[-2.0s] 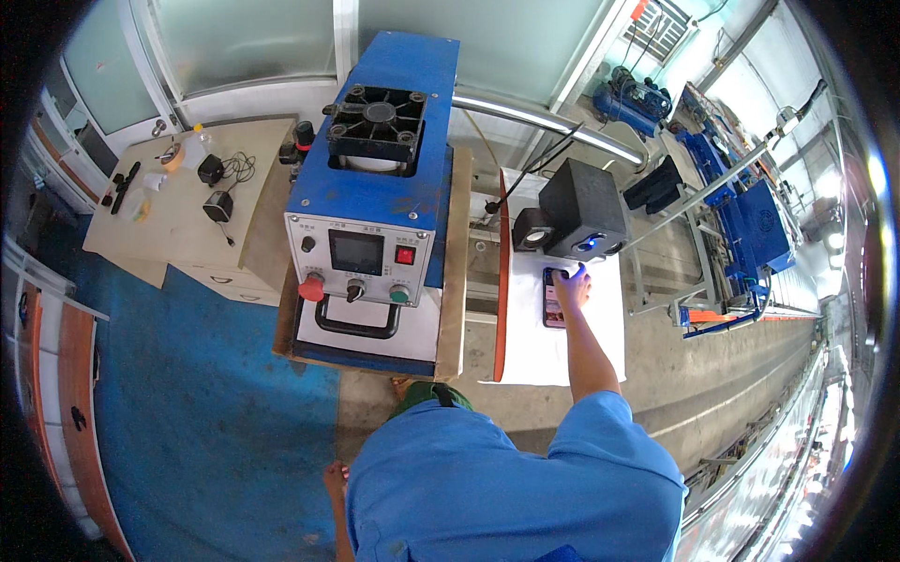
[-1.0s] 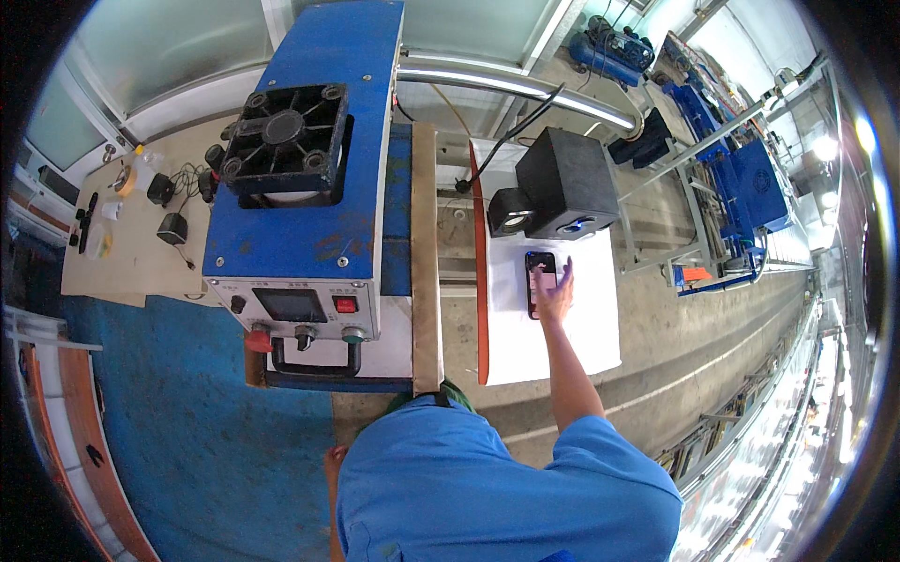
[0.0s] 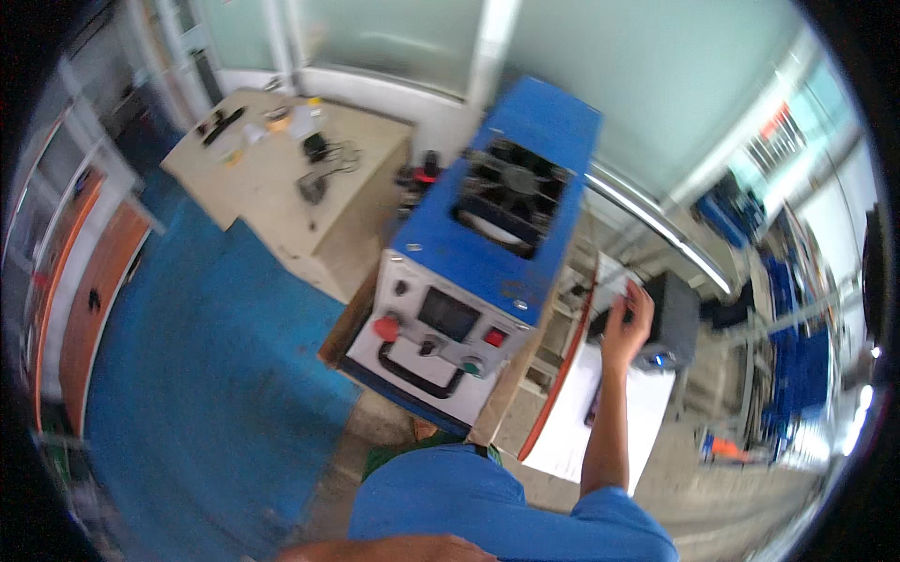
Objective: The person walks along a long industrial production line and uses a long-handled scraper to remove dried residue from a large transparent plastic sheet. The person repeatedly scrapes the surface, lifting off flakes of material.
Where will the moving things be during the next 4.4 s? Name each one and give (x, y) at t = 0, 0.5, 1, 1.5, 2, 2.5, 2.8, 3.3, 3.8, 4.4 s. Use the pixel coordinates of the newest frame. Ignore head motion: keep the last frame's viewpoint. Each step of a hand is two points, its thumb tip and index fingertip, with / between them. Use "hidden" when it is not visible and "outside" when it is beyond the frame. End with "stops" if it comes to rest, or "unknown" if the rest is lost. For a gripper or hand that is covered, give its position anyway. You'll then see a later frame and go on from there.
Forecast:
right hand: (617, 297)/(627, 282) (574, 302)/(604, 262) (177, 276)/(171, 258) (325, 385)/(329, 382) (179, 307)/(182, 305) (157, 408)/(158, 404) (140, 426)/(143, 422) (109, 497)/(111, 497) (139, 540)/(141, 540) outside

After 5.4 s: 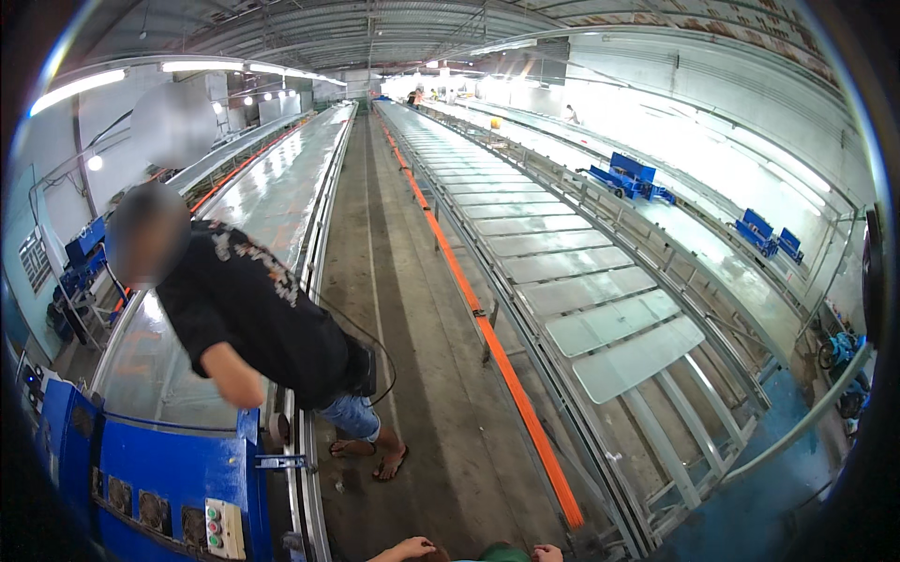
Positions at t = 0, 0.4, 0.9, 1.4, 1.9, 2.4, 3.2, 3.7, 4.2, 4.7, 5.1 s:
left hand: (440, 547)/(436, 545) (416, 489)/(413, 491) (424, 421)/(419, 432) (396, 331)/(395, 338) (397, 287)/(394, 292) (382, 270)/(382, 277) (370, 219)/(368, 225) (362, 207)/(362, 210) (356, 183)/(355, 186) (361, 179)/(360, 182) (359, 172)/(359, 174)
right hand: (535, 549)/(534, 547) (519, 467)/(515, 470) (462, 361)/(458, 365) (478, 339)/(478, 342) (452, 297)/(455, 302) (436, 250)/(435, 254) (421, 230)/(423, 234) (394, 180)/(393, 182) (402, 196)/(402, 198) (397, 171)/(398, 174) (388, 162)/(387, 164)

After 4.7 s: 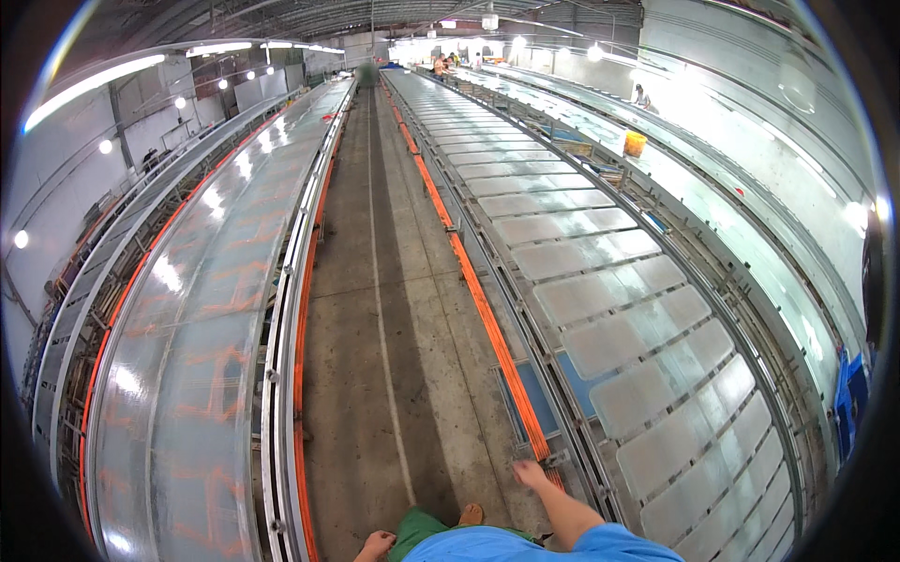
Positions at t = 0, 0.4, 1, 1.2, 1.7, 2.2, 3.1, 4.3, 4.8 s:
left hand: (393, 535)/(392, 537) (371, 463)/(371, 465) (353, 304)/(353, 307) (367, 294)/(367, 296) (362, 247)/(360, 251) (356, 202)/(356, 205) (353, 185)/(353, 191) (358, 141)/(358, 150) (353, 127)/(353, 132)
right hand: (513, 465)/(515, 476) (460, 377)/(458, 377) (469, 378)/(471, 386) (449, 306)/(452, 312) (414, 228)/(415, 231) (421, 256)/(422, 263) (399, 160)/(399, 163) (380, 129)/(380, 131) (359, 118)/(359, 118)

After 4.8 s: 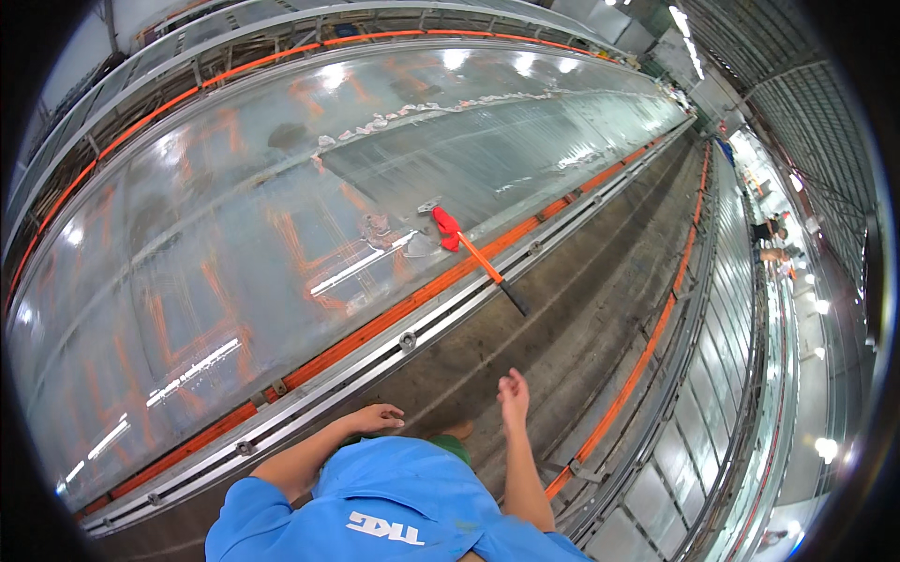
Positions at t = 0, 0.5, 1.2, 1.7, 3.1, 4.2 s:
orange long-handled scraper: (474, 253) (472, 256) (556, 237) (536, 232) (432, 190) (513, 255)
left hand: (403, 424)/(403, 415) (499, 352)/(494, 345) (542, 253)/(534, 253) (525, 260)/(521, 259) (439, 219)/(432, 228) (499, 269)/(494, 278)
right hand: (501, 383)/(510, 371) (501, 291)/(500, 295) (608, 249)/(599, 250) (596, 252)/(592, 251) (501, 217)/(497, 240) (580, 282)/(566, 291)

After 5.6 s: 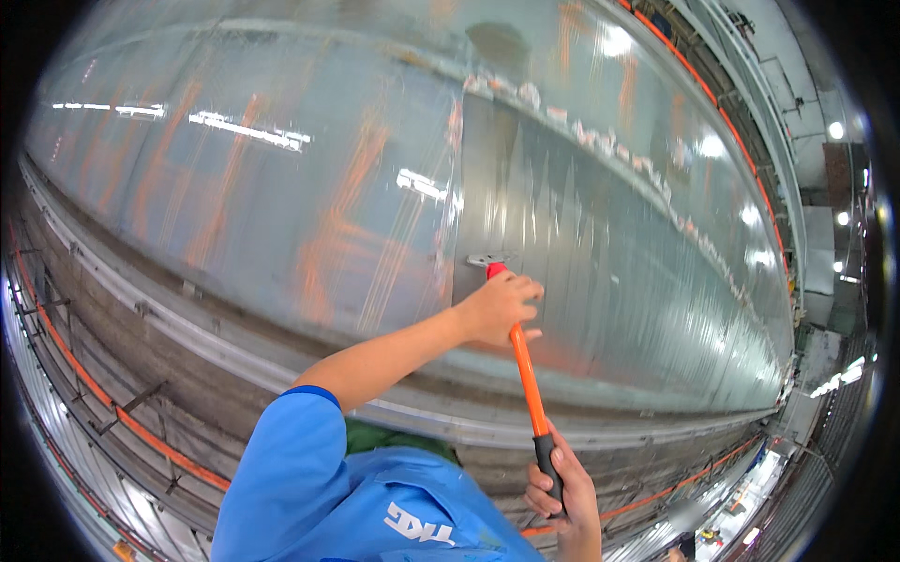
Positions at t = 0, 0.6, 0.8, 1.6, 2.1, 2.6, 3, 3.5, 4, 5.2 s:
orange long-handled scraper: (527, 374) (480, 479) (478, 473) (496, 159) (516, 421) (485, 474) (463, 455) (456, 315) (502, 314) (437, 411)
left hand: (537, 330)/(515, 318) (493, 428)/(475, 432) (490, 406)/(470, 412) (496, 119)/(476, 120) (519, 383)/(505, 372) (495, 428)/(478, 430) (474, 398)/(454, 405) (473, 255)/(449, 258) (488, 251)/(474, 239) (459, 332)/(439, 337)
right hand: (564, 449)/(543, 422) (500, 548)/(491, 521) (499, 541)/(490, 513) (528, 184)/(505, 189) (545, 516)/(574, 478) (513, 543)/(508, 515) (487, 539)/(487, 509) (479, 403)/(480, 380) (537, 434)/(547, 381) (420, 523)/(434, 530)

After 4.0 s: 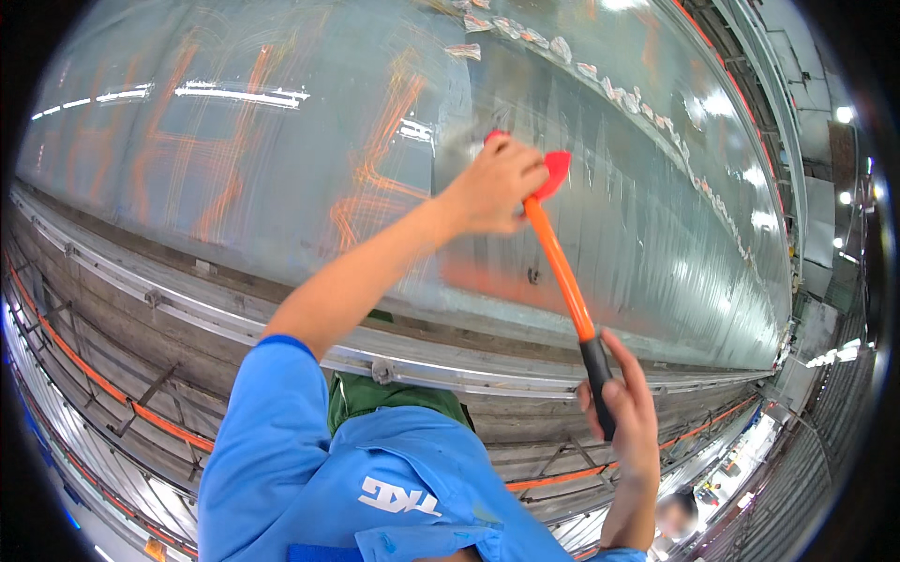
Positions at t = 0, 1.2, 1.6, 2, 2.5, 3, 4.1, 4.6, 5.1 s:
orange long-handled scraper: (560, 270) (492, 369) (499, 216) (509, 61) (501, 368) (486, 372) (529, 323) (540, 411) (525, 429)
left hand: (536, 205)/(524, 193) (503, 286)/(484, 292) (505, 148)/(485, 156) (515, 42)/(501, 47) (514, 289)/(495, 288) (496, 282)/(479, 289) (533, 267)/(513, 251) (528, 358)/(512, 355) (509, 357)/(490, 359)
right hand: (602, 386)/(605, 334) (485, 484)/(498, 489) (505, 356)/(521, 369) (534, 106)/(550, 139) (500, 486)/(510, 490) (492, 518)/(491, 513) (590, 470)/(598, 454) (609, 509)/(588, 514) (584, 522)/(564, 523)

